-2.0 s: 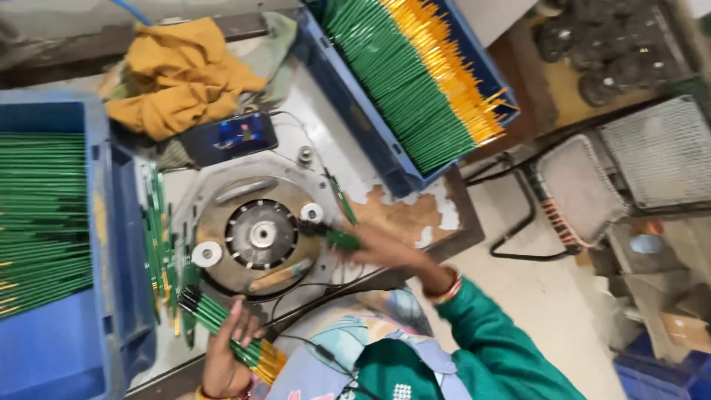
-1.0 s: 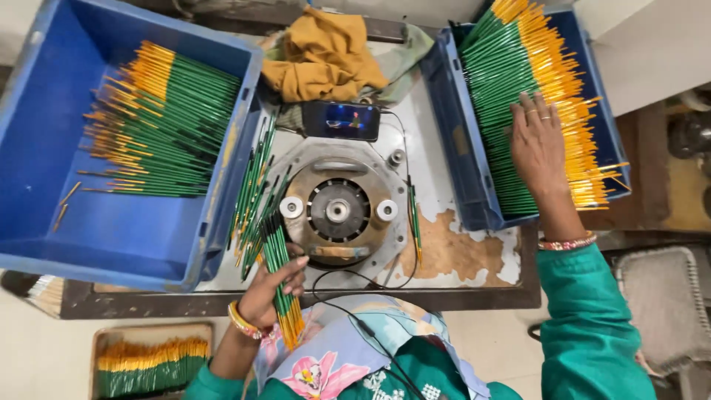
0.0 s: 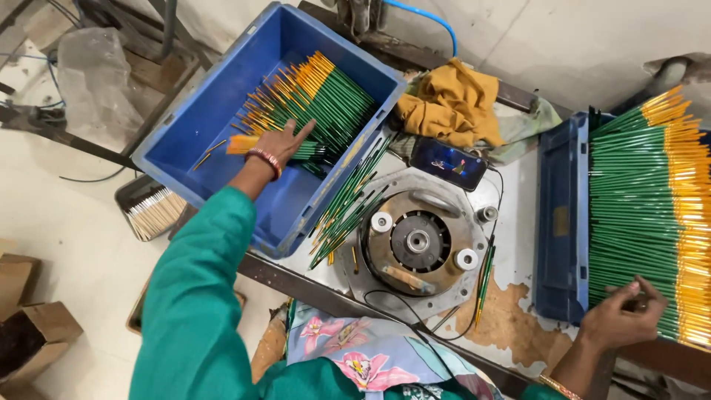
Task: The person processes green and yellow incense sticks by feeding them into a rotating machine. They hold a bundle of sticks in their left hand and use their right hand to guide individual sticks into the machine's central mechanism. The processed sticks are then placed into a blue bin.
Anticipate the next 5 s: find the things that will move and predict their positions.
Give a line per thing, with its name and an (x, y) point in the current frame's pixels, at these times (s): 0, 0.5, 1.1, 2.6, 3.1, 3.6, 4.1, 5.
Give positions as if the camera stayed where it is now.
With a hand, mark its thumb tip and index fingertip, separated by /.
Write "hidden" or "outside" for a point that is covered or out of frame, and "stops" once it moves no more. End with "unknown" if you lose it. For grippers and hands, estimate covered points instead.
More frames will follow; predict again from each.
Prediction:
large bundle of green and yellow sticks: (272, 148) (276, 153) (279, 147) (354, 291) (355, 311) (364, 299) (353, 304) (366, 301)
small bunch of green and yellow sticks: hidden hidden hidden hidden hidden hidden (441, 254) (441, 275)
left hand: (285, 143)/(310, 120) (311, 152)/(313, 143) (298, 159)/(300, 132) (357, 264)/(363, 263) (361, 293)/(369, 264) (382, 294)/(378, 272) (363, 285)/(365, 272) (385, 299)/(382, 271)
right hand: (635, 286)/(633, 283) (637, 287)/(636, 285) (633, 287)/(632, 282) (410, 228)/(411, 209) (358, 265)/(355, 251) (411, 271)/(416, 261) (439, 259)/(444, 256) (447, 290)/(442, 281)

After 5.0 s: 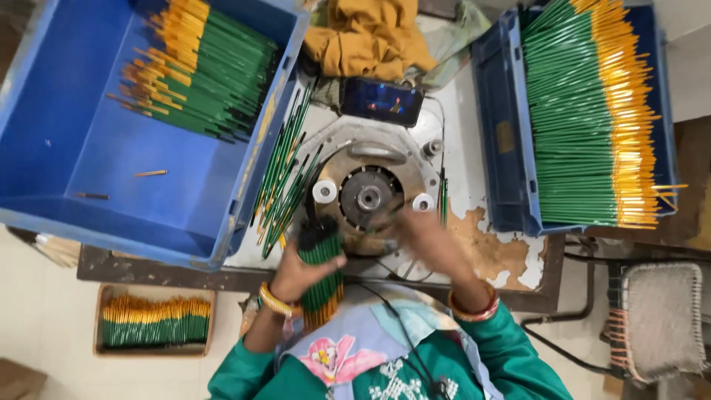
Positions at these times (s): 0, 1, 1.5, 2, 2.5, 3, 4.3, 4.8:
large bundle of green and yellow sticks: (321, 270) (320, 273) (302, 264) (309, 276) (314, 272) (308, 269) (308, 269) (316, 272)
small bunch of green and yellow sticks: (391, 220) (398, 208) (457, 217) (380, 206) (378, 230) (387, 202) (382, 194) (394, 220)
left hand: (340, 262)/(330, 234) (339, 265)/(329, 235) (304, 235)/(308, 230) (320, 262)/(311, 244) (336, 266)/(327, 238) (319, 254)/(311, 234) (313, 245)/(310, 232) (325, 255)/(310, 223)
right hand: (400, 234)/(393, 227) (384, 209)/(381, 199) (433, 204)/(435, 200) (383, 213)/(379, 196) (383, 239)/(381, 231) (387, 206)/(386, 189) (385, 200)/(386, 183) (388, 210)/(380, 189)

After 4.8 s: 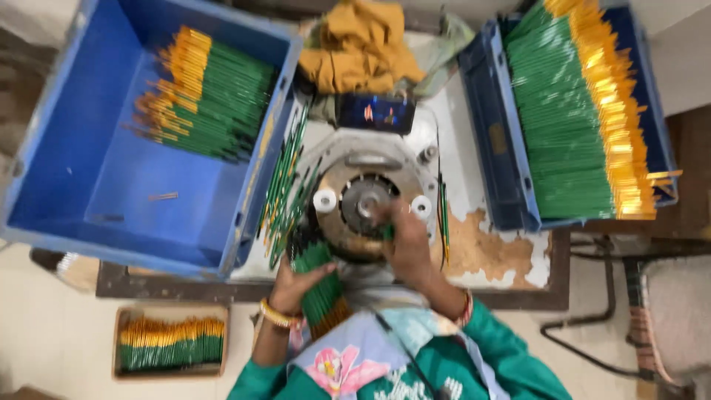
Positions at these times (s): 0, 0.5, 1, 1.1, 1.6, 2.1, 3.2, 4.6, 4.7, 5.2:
large bundle of green and yellow sticks: (318, 286) (313, 279) (314, 283) (315, 287) (308, 281) (313, 284) (312, 284) (315, 279) (319, 281) (331, 292)
small bunch of green and yellow sticks: (389, 230) (432, 221) (379, 214) (386, 234) (434, 211) (379, 210) (377, 209) (412, 203) (410, 196) (391, 234)
left hand: (326, 268)/(311, 238) (322, 260)/(315, 244) (327, 268)/(316, 246) (327, 266)/(306, 226) (316, 259)/(311, 242) (320, 268)/(311, 246) (319, 268)/(312, 249) (314, 261)/(313, 247) (329, 262)/(316, 238) (346, 283)/(340, 257)
right hand: (383, 221)/(373, 201) (417, 213)/(417, 201) (379, 218)/(376, 201) (389, 235)/(373, 217) (411, 202)/(414, 195) (380, 219)/(374, 201) (381, 220)/(372, 196) (390, 209)/(397, 199) (393, 183)/(402, 186) (365, 234)/(372, 237)

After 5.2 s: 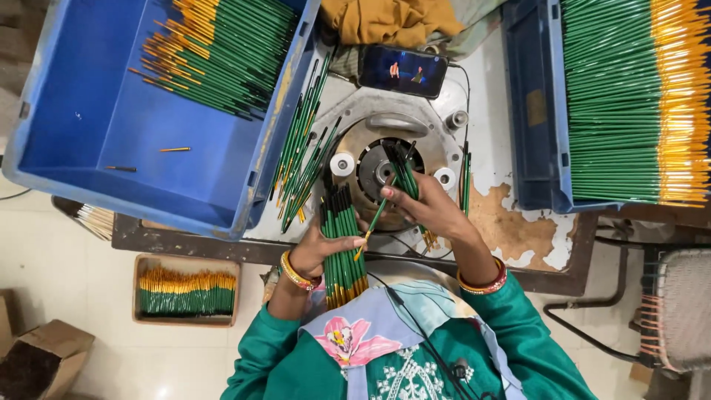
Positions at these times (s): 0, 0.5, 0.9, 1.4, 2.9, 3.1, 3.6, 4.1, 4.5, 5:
large bundle of green and yellow sticks: (343, 250) (327, 244) (324, 244) (317, 239) (326, 243) (333, 239) (316, 233) (315, 246) (326, 241) (310, 247)
small bunch of green and yellow sticks: (411, 194) (405, 227) (409, 200) (406, 171) (402, 201) (373, 225) (472, 200) (404, 179) (371, 225) (400, 180)
left hand: (359, 242)/(354, 215) (341, 228)/(326, 193) (339, 234)/(334, 218) (319, 212)/(319, 205) (339, 232)/(328, 206) (358, 240)/(352, 209) (329, 213)/(322, 201) (324, 229)/(322, 220) (350, 239)/(343, 212) (311, 222)/(311, 214)
right hand: (383, 192)/(389, 196) (386, 229)/(386, 226) (399, 205)/(391, 199) (403, 182)/(403, 158) (399, 205)/(388, 175) (370, 237)/(368, 216) (425, 192)/(423, 187) (399, 186)/(392, 161) (369, 236)/(368, 213) (398, 180)/(392, 159)

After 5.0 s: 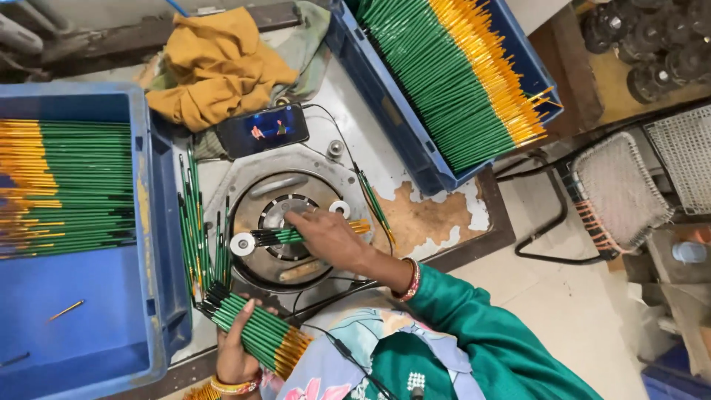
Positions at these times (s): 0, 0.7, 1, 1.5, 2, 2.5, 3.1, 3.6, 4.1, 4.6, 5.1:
small bunch of green and yellow sticks: (309, 232) (322, 236) (311, 229) (299, 269) (313, 223) (296, 270) (312, 227) (295, 280) (317, 226) (298, 270) (314, 230)
left hand: (248, 306)/(247, 298) (262, 299)/(253, 292) (263, 309)/(252, 296) (284, 304)/(274, 291) (253, 299)/(255, 291) (280, 308)/(264, 286) (257, 302)/(259, 294) (284, 303)/(269, 285) (251, 295)/(253, 287) (278, 307)/(257, 285) (264, 300)/(257, 292)
right hand: (307, 233)/(292, 218) (317, 245)/(302, 220) (310, 234)/(293, 211) (283, 283)/(278, 262) (309, 231)/(295, 204) (292, 282)/(275, 259) (308, 234)/(297, 215) (289, 297)/(281, 272) (311, 232)/(299, 210) (295, 281)/(275, 260) (314, 237)/(298, 207)

